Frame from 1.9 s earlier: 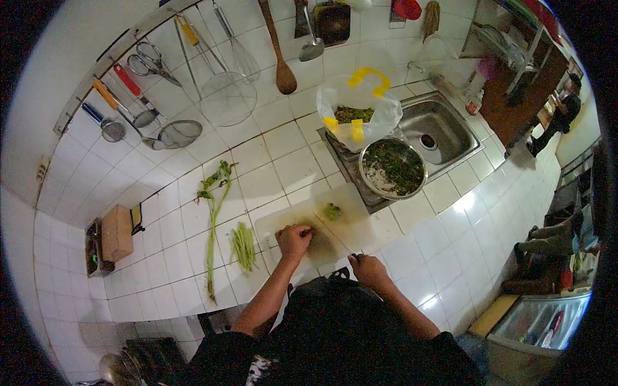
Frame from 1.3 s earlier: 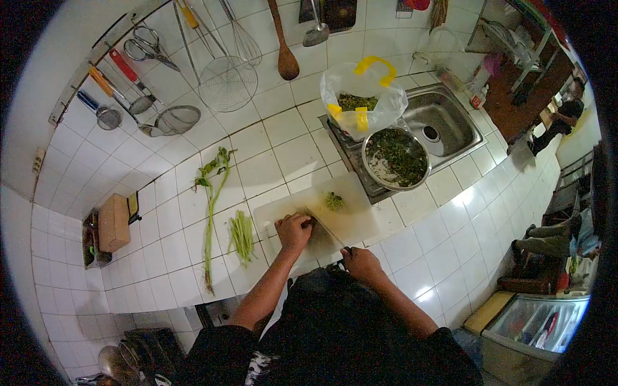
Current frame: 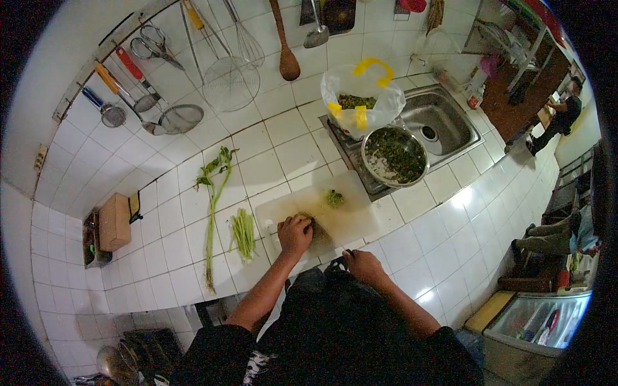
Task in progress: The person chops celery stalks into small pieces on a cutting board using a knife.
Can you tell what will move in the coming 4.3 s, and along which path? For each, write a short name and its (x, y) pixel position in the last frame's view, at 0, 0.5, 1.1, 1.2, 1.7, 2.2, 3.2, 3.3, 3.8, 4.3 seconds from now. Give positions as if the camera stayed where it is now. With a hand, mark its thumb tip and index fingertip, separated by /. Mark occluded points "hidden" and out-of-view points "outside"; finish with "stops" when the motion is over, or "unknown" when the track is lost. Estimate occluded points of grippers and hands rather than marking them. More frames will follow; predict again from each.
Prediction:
kitchen knife with black handle: (334, 239) (338, 236) (334, 238) (334, 237) (335, 238) (338, 233) (338, 229) (338, 232) (343, 228) (337, 234)
right hand: (344, 252)/(351, 260) (348, 249)/(357, 258) (343, 250)/(353, 261) (345, 247)/(354, 258) (344, 249)/(354, 259) (352, 246)/(360, 257) (346, 241)/(354, 250) (349, 243)/(357, 254) (354, 242)/(362, 252) (350, 246)/(358, 256)

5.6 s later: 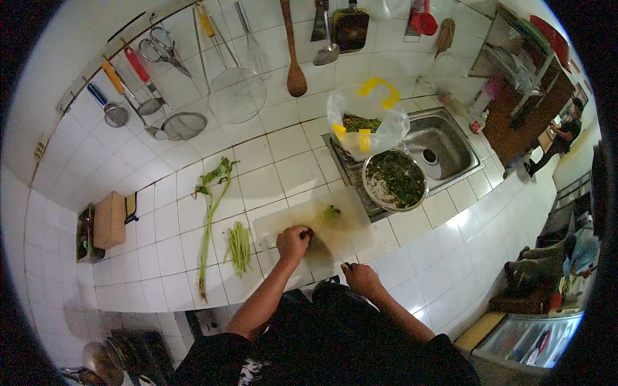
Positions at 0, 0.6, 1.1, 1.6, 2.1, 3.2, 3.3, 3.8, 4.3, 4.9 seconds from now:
kitchen knife with black handle: (334, 252) (332, 250) (333, 251) (325, 249) (332, 246) (329, 244) (333, 243) (341, 242) stops
right hand: (343, 266)/(351, 275) (341, 263)/(349, 272) (343, 262)/(352, 272) (335, 265)/(346, 268) (343, 259)/(353, 262) (341, 251)/(351, 255) (346, 250)/(355, 255) (354, 253)/(362, 260) (359, 252)/(368, 259) (354, 253)/(361, 259)

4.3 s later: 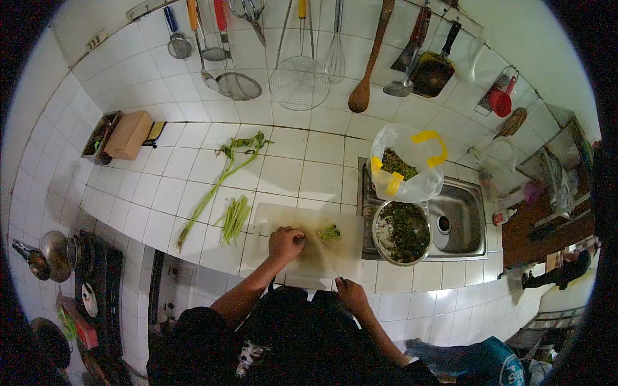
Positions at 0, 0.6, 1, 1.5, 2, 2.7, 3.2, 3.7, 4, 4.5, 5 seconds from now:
kitchen knife with black handle: (329, 264) (325, 264) (330, 254) (339, 253) (326, 248) (296, 227) (262, 195) (232, 169) (261, 195) (305, 226) (331, 247)
long leafy celery stalk: (217, 182) (217, 182) (217, 182) (217, 182) (213, 189) (214, 190) (200, 177) (194, 179) (212, 189) (212, 201) (212, 201)
left hand: (303, 240)/(302, 235) (304, 245)/(303, 236) (277, 238)/(274, 232) (227, 216)/(224, 213) (209, 209)/(202, 201) (208, 201)/(205, 198) (198, 181)/(199, 180) (191, 183)/(193, 185) (210, 199)/(204, 190) (235, 211)/(232, 209) (262, 213)/(259, 210)
right hand: (338, 279)/(342, 289) (333, 278)/(336, 287) (339, 277)/(345, 285) (350, 270)/(352, 274) (337, 268)/(341, 269) (306, 245)/(310, 247) (273, 211)/(281, 218) (233, 185)/(245, 188) (263, 209)/(271, 210) (304, 245)/(312, 248) (333, 264)/(338, 268)

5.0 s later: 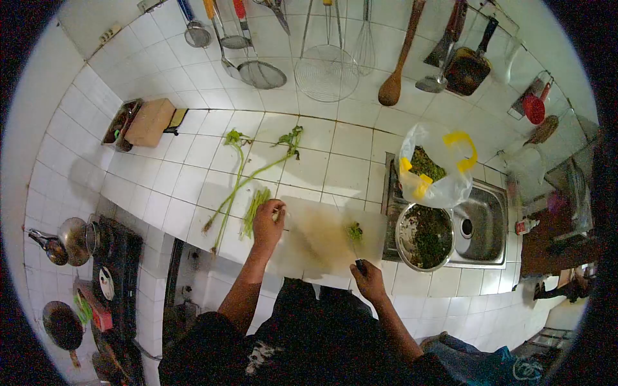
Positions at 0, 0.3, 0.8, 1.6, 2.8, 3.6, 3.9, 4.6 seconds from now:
kitchen knife with black handle: (351, 248) (358, 262) (356, 266) (358, 265) (351, 263) (347, 259) stops
short celery stalk piece: (278, 210) (330, 237) (333, 238) (332, 236) (332, 233) stops
left hand: (283, 209)/(281, 205) (329, 241)/(329, 235) (332, 239)/(331, 232) (334, 238)/(331, 233) (329, 237)/(330, 230) stops
right hand: (352, 266)/(358, 270) (360, 280)/(365, 284) (365, 280)/(366, 286) (364, 279)/(367, 284) (357, 279)/(359, 287) (351, 274)/(355, 281) stops

